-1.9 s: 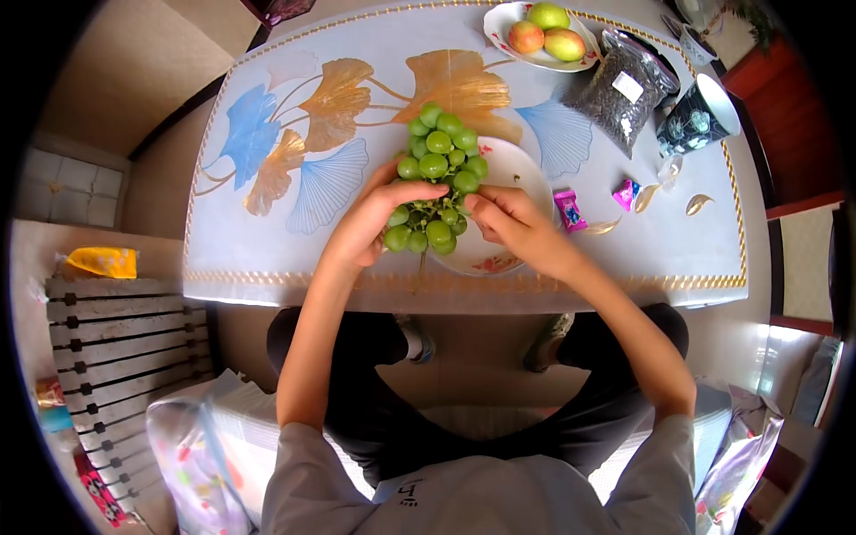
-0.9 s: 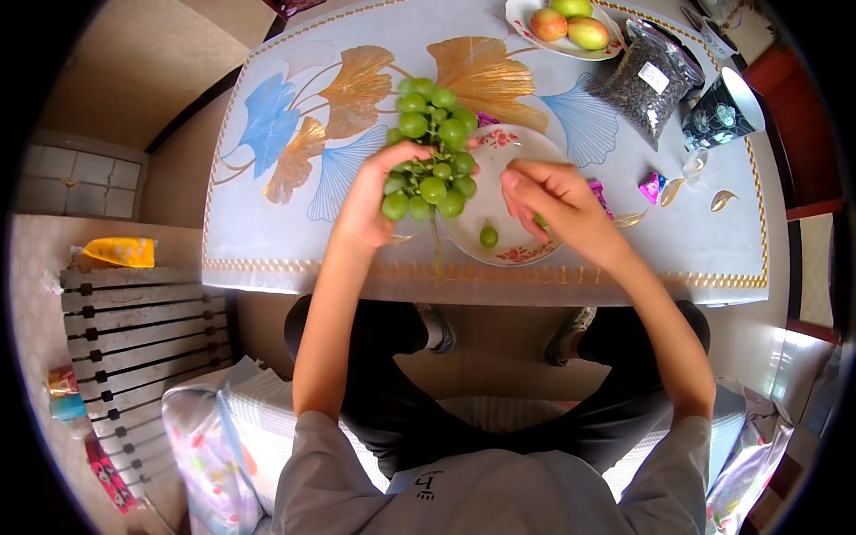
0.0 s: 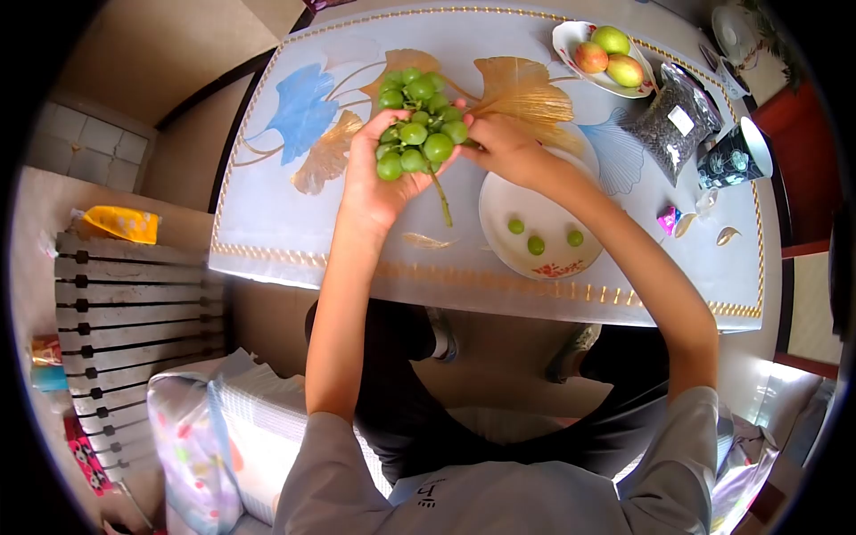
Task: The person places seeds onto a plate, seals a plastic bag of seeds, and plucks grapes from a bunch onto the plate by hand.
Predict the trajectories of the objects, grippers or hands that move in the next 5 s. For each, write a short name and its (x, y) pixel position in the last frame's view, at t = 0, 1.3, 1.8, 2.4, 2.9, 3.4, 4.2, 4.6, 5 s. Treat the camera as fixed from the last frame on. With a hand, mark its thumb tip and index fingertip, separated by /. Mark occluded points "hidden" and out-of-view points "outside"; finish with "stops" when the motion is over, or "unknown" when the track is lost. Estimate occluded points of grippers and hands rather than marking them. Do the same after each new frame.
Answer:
bunch of green grapes: (417, 124) (539, 194) (486, 145) (528, 178) (523, 175) (486, 142) (518, 161) (495, 150) (511, 164)
green grape: hidden (568, 235) (570, 213) hidden hidden hidden hidden hidden hidden
left hand: (401, 109)/(440, 93) (541, 185)/(549, 185) (492, 134)/(510, 123) (537, 171)/(544, 172) (531, 168)/(541, 163) (495, 134)/(507, 116) (525, 164)/(522, 149) (495, 139)/(515, 121) (515, 154)/(536, 136)
right hand: (460, 154)/(455, 135) (554, 252)/(566, 222) (563, 228)/(571, 217) (547, 229)/(554, 216) (565, 214)/(553, 226) (549, 218)/(552, 203) (562, 218)/(552, 223) (553, 202)/(564, 192) (541, 211)/(547, 205)

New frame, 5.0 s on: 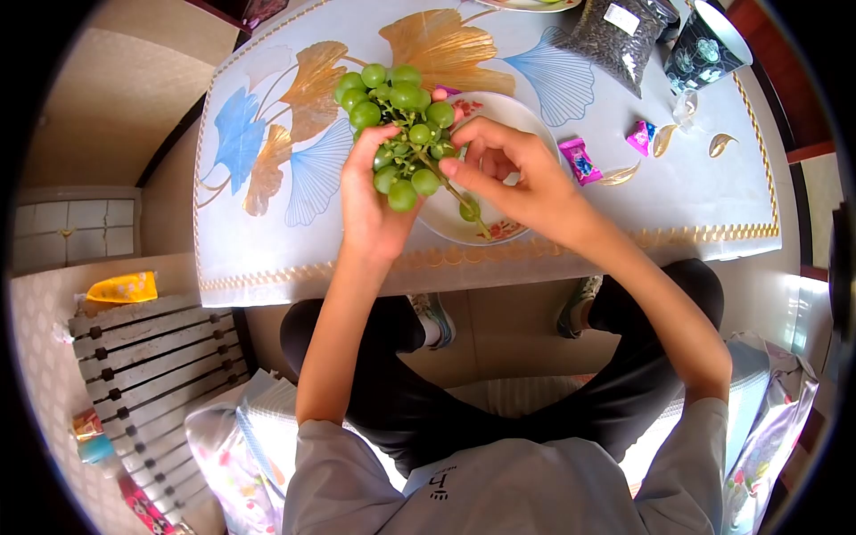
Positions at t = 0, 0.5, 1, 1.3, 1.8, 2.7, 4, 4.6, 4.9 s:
bunch of green grapes: (397, 130) (410, 132) (411, 135) (411, 130) (396, 122) (374, 130) (297, 166) stops
small green grape stem piece: hidden hidden hidden hidden (471, 165) (476, 139) (454, 179) (472, 197) (374, 146)
green grape: hidden hidden hidden hidden hidden (471, 140) (472, 170) (493, 187) (531, 117)
left hand: (390, 119)/(423, 88) (410, 124)/(437, 95) (403, 123)/(430, 95) (407, 120)/(429, 96) (389, 108)/(404, 91) (375, 116)/(397, 97) (420, 158)/(411, 132) (468, 202)/(468, 198) (379, 139)/(389, 144)
right hand: (450, 171)/(458, 161) (460, 164)/(463, 191) (459, 167)/(450, 182) (460, 172)/(474, 190) (473, 198)/(500, 187) (482, 169)/(501, 159) (481, 182)/(490, 165) (491, 200)/(497, 190) (504, 144)/(532, 147)

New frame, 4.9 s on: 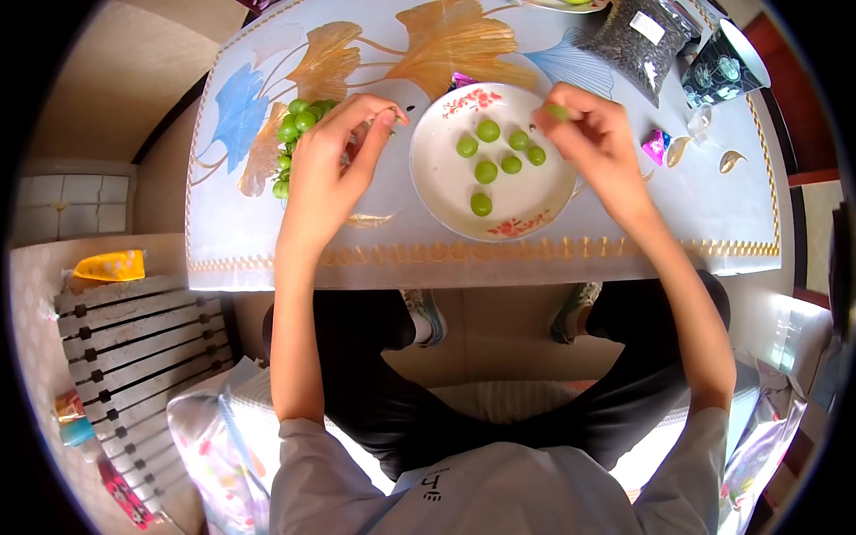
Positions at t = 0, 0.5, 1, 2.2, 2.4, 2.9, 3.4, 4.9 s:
small green grape stem piece: (389, 126) (385, 106) (382, 91) (535, 99) (628, 64) (738, 136) hidden hidden
small clear plastic cup: (700, 123) (700, 123) (700, 123) (700, 123) (700, 123) (700, 123) (699, 120) (678, 115)
left hand: (396, 119)/(405, 126) (371, 118)/(376, 118) (366, 100)/(372, 96) (485, 126)/(495, 89) (467, 130)/(481, 113) (713, 173)/(714, 117) (720, 159)/(711, 78) (328, 334)/(290, 295)
right hand: (527, 136)/(555, 143) (442, 103)/(438, 86) (410, 110)/(413, 105) (544, 112)/(538, 99) (636, 76)/(630, 60) (738, 144)/(739, 134) (717, 135)/(717, 123) (687, 118)/(688, 98)

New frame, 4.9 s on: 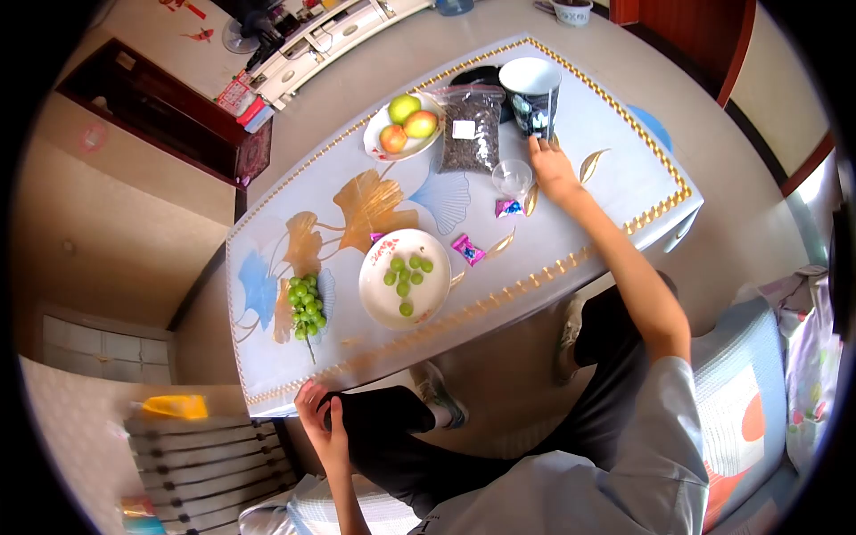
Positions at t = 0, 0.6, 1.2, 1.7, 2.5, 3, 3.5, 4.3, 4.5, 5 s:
bunch of green grapes: (306, 306) (306, 306) (306, 306) (308, 304) (321, 289) (369, 299) (411, 304) (398, 308) (404, 312) (409, 320)
left hand: (335, 401)/(311, 382) (313, 391)/(302, 386) (307, 394)/(301, 389) (297, 331)/(269, 329) (327, 300)/(294, 281) (367, 309)/(338, 268) (395, 305)/(397, 283) (370, 317)/(389, 288) (374, 322)/(392, 289) (389, 328)/(394, 293)
right hand: (541, 161)/(532, 147) (468, 42)/(465, 40) (466, 56)/(465, 55) (291, 290)/(284, 285) (307, 293)/(303, 282) (335, 297)/(328, 283) (374, 283)/(382, 270) (375, 286)/(377, 279) (383, 292)/(389, 283) (379, 295)/(397, 283)

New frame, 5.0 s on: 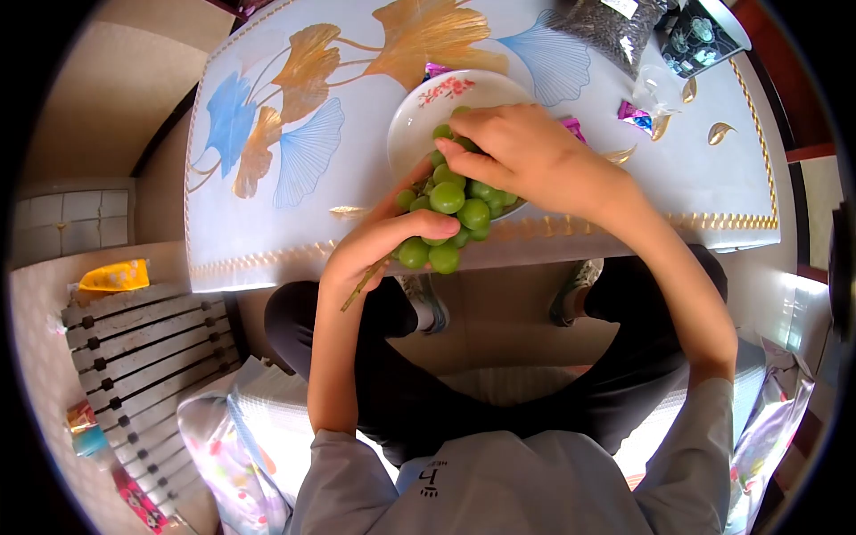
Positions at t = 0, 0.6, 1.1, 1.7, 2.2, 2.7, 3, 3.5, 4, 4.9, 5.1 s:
bunch of green grapes: (452, 205) (452, 209) (431, 193) (415, 182) (422, 173) (418, 167) (417, 171) (382, 155) (384, 160) (398, 158) (383, 157)
green grape: (463, 120) (480, 105) (487, 88) hidden hidden hidden hidden hidden hidden hidden hidden
left hand: (453, 222)/(452, 159) (455, 235)/(464, 144) (420, 224)/(435, 130) (384, 220)/(422, 157) (402, 204)/(419, 162) (384, 190)/(437, 143) (398, 189)/(435, 156) (337, 158)/(413, 126) (323, 143)/(416, 129) (344, 136)/(432, 135) (334, 138)/(420, 124)
right hand: (442, 157)/(474, 147) (466, 83)/(498, 137) (486, 74)/(482, 99) (453, 128)/(463, 126) (492, 61)/(487, 89) (465, 105)/(478, 122) (459, 111)/(467, 141) (482, 80)/(495, 102) (438, 144)/(438, 116) (474, 81)/(460, 118) (445, 112)/(442, 93)

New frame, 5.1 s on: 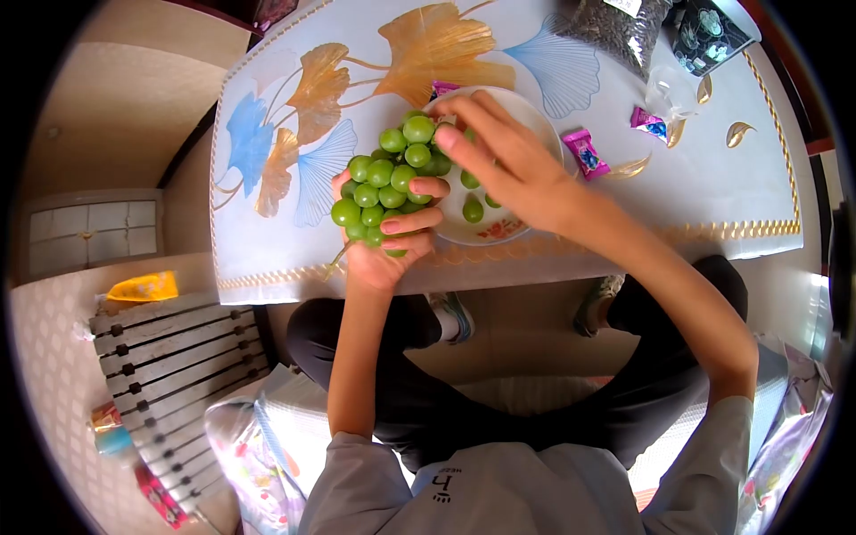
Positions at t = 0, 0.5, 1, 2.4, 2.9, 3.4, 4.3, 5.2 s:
bunch of green grapes: (389, 183) (424, 200) (421, 196) (441, 208) (436, 211) (426, 203) (425, 211) (435, 210)
left hand: (341, 167)/(422, 150) (355, 188)/(461, 183) (354, 172)/(462, 174) (404, 189)/(472, 185) (403, 195)/(468, 185) (394, 183)/(457, 175) (393, 178)/(456, 181) (410, 191)/(461, 182)
right hand: (442, 140)/(443, 116) (459, 102)/(452, 142) (450, 135)/(452, 122) (436, 125)/(454, 169) (443, 138)/(470, 175) (442, 130)/(454, 144) (439, 145)/(452, 164) (435, 151)/(447, 156)

